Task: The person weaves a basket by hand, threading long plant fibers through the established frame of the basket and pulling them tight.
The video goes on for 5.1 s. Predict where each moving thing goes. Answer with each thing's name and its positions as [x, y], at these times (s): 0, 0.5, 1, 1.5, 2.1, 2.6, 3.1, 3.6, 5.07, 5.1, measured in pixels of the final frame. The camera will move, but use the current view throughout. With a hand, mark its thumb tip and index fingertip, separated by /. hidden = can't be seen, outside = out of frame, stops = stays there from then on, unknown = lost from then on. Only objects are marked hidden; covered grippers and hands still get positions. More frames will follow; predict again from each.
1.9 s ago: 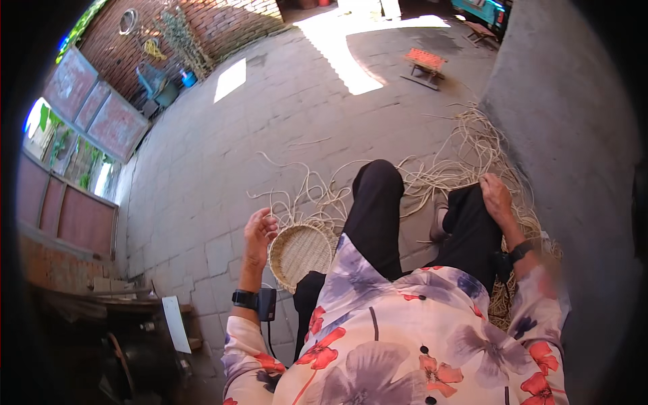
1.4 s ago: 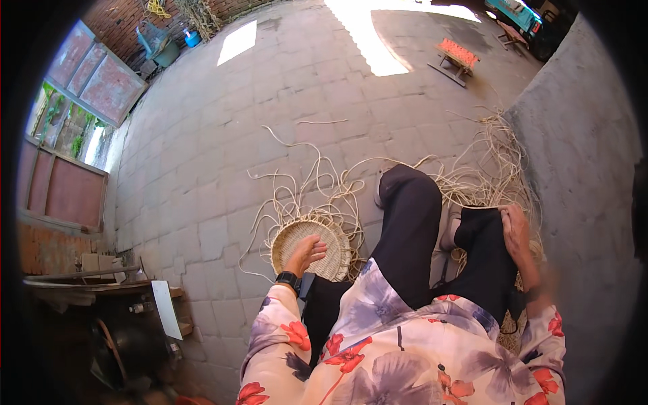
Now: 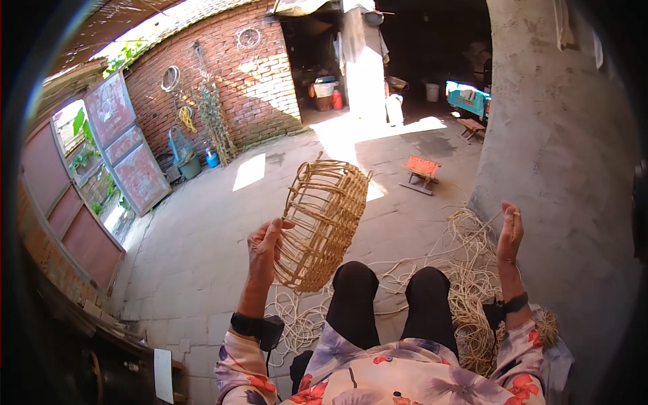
woven straw basket: [320, 225] [408, 273] [407, 289] [408, 280] [419, 266] [417, 269] [421, 268] [424, 268] [440, 265] [440, 266]
left hand: [276, 220]/[290, 226] [400, 245]/[395, 250] [421, 252]/[416, 256] [356, 302]/[349, 268] [365, 280]/[355, 259] [363, 273]/[361, 268] [387, 276]/[389, 269] [416, 284]/[420, 279] [405, 298]/[413, 275] [406, 298]/[413, 275]
right hand: [510, 210]/[502, 205] [455, 223]/[451, 214] [423, 239]/[430, 241] [436, 235]/[441, 241] [477, 223]/[472, 235] [473, 226]/[467, 238] [471, 229]/[464, 239] [467, 230]/[461, 240] [479, 290]/[481, 281] [476, 292]/[480, 282]

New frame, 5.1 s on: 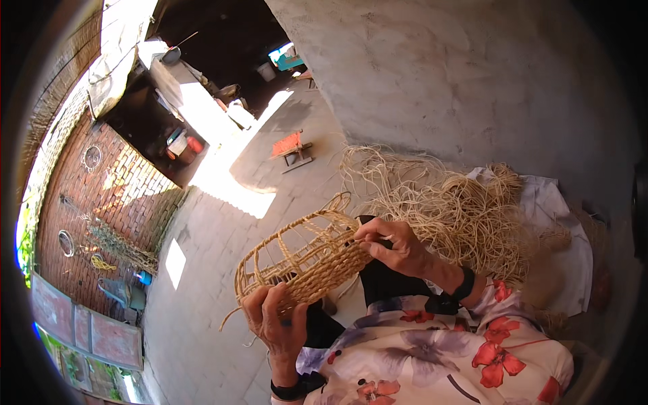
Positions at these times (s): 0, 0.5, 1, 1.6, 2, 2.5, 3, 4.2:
woven straw basket: [302, 258] [301, 260] [299, 265] [296, 267] [315, 267] [310, 266] [305, 268] [320, 277]
long plant fiber strand: [230, 315] [230, 315] [230, 315] [230, 315] [230, 315] [260, 324] [264, 306] [351, 278]
left hand: [301, 304]/[281, 288] [296, 308]/[281, 290] [312, 304]/[290, 289] [321, 297]/[297, 280] [223, 321]/[221, 317] [253, 308]/[247, 303] [255, 298]/[249, 297] [349, 301]/[344, 285]
right hand: [365, 246]/[359, 236] [360, 252]/[356, 244] [340, 280]/[330, 259] [316, 232]/[306, 219] [346, 219]/[331, 214] [342, 216]/[330, 213] [358, 177]/[351, 171] [305, 245]/[311, 247]

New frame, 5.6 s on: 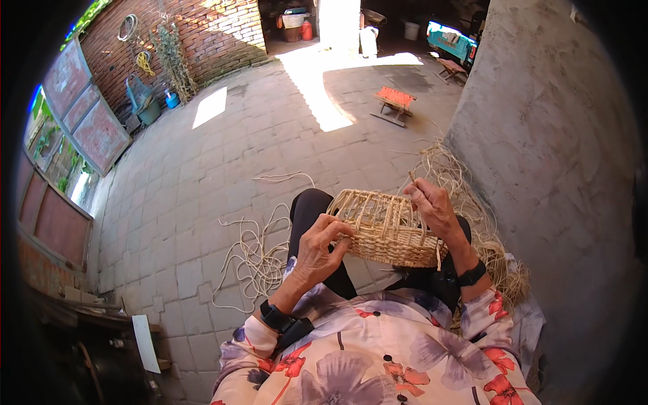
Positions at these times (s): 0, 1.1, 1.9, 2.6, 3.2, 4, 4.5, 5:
long plant fiber strand: [438, 255] [438, 255] [438, 255] [315, 232] [327, 226] [306, 204] stops
left hand: [348, 241]/[348, 233] [361, 216]/[370, 203] [233, 176]/[232, 167] [347, 268]/[355, 266] [318, 230]/[319, 226] [342, 224]/[346, 218] [337, 225]/[358, 204] [338, 223]/[361, 205]
right hand: [411, 188]/[409, 194] [424, 178]/[423, 177] [445, 222]/[441, 215] [372, 279]/[379, 274] [379, 262]/[378, 255] [384, 244]/[382, 239] [383, 237]/[380, 232] [380, 236]/[379, 232]

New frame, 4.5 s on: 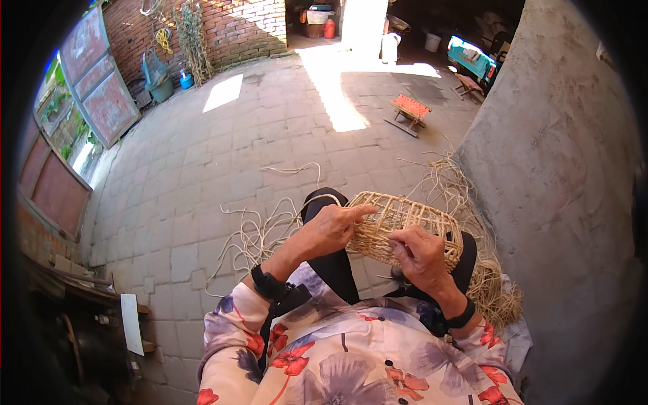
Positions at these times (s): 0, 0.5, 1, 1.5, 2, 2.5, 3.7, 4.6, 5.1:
woven straw basket: [403, 230] [403, 230] [402, 230] [368, 216] [365, 224] [358, 224] [356, 227] [362, 225] [363, 225]
long plant fiber strand: [328, 196] [324, 199] [318, 207] [283, 206] [292, 201] [290, 204] [295, 205] stops
left hand: [350, 226]/[374, 208] [351, 224]/[377, 209] [362, 231]/[375, 216] [338, 218]/[342, 197] [339, 228]/[346, 211] [332, 227]/[338, 203] [333, 227]/[341, 209] [343, 227]/[341, 225] [339, 229]/[335, 228]
right hand: [396, 243]/[395, 239] [394, 243]/[394, 238] [395, 242]/[396, 239] [359, 225]/[361, 223] [350, 230]/[353, 224] [344, 230]/[346, 224] [343, 232]/[346, 225] [363, 226]/[360, 223] [362, 230]/[359, 226]

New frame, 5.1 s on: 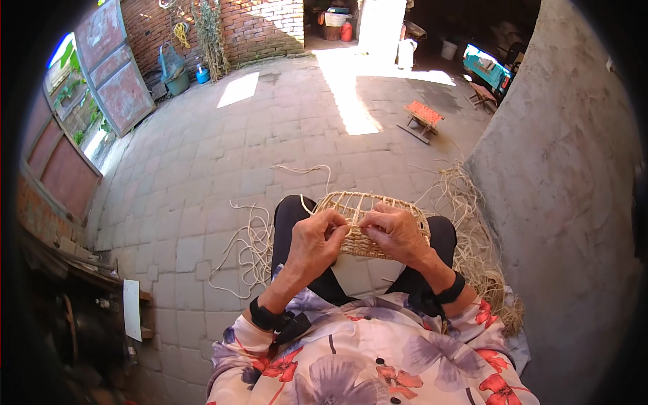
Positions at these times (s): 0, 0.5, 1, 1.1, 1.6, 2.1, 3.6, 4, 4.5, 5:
woven straw basket: [370, 225] [370, 224] [374, 225] [373, 226] [375, 226] [376, 227] [377, 231] [376, 231] [381, 227] [386, 226]
long plant fiber strand: [305, 206] [306, 207] [306, 206] [305, 206] [306, 205] [308, 204] [311, 206] [310, 207] [312, 205] [405, 229]
left hand: [346, 227]/[342, 226] [348, 229]/[346, 226] [341, 234]/[338, 232] [340, 233]/[338, 233] [338, 232]/[337, 231] [342, 231]/[343, 227] [368, 233]/[366, 227] [366, 234]/[363, 228] [380, 220]/[375, 216] [388, 187]/[389, 188]
right hand: [368, 230]/[365, 226] [392, 221]/[386, 213] [366, 209]/[367, 183] [360, 208]/[361, 189] [362, 196]/[357, 192] [360, 198]/[355, 197] [357, 202]/[351, 208] [360, 199]/[352, 208] [381, 232]/[382, 228] [439, 234]/[437, 237]

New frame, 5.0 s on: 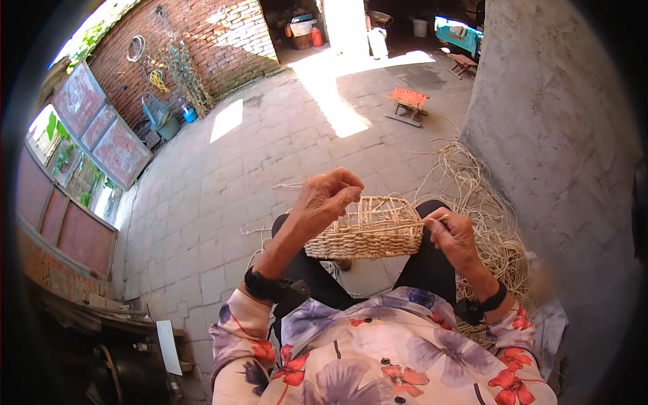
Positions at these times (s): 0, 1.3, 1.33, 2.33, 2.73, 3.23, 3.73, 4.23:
long plant fiber strand: [390, 226] [294, 213] [294, 212] [296, 214] [296, 214] [286, 220] [287, 220] [293, 217]
left hand: [357, 190]/[360, 190] [345, 235]/[342, 233] [345, 235]/[342, 232] [339, 242]/[335, 241] [344, 233]/[341, 229] [383, 231]/[377, 227] [370, 227]/[366, 225] [367, 227]/[365, 223]
right hand: [426, 222]/[426, 226] [371, 231]/[372, 227] [371, 231]/[372, 227] [378, 201]/[370, 197] [378, 190]/[365, 197] [388, 183]/[375, 195] [386, 194]/[376, 198] [379, 230]/[377, 222]

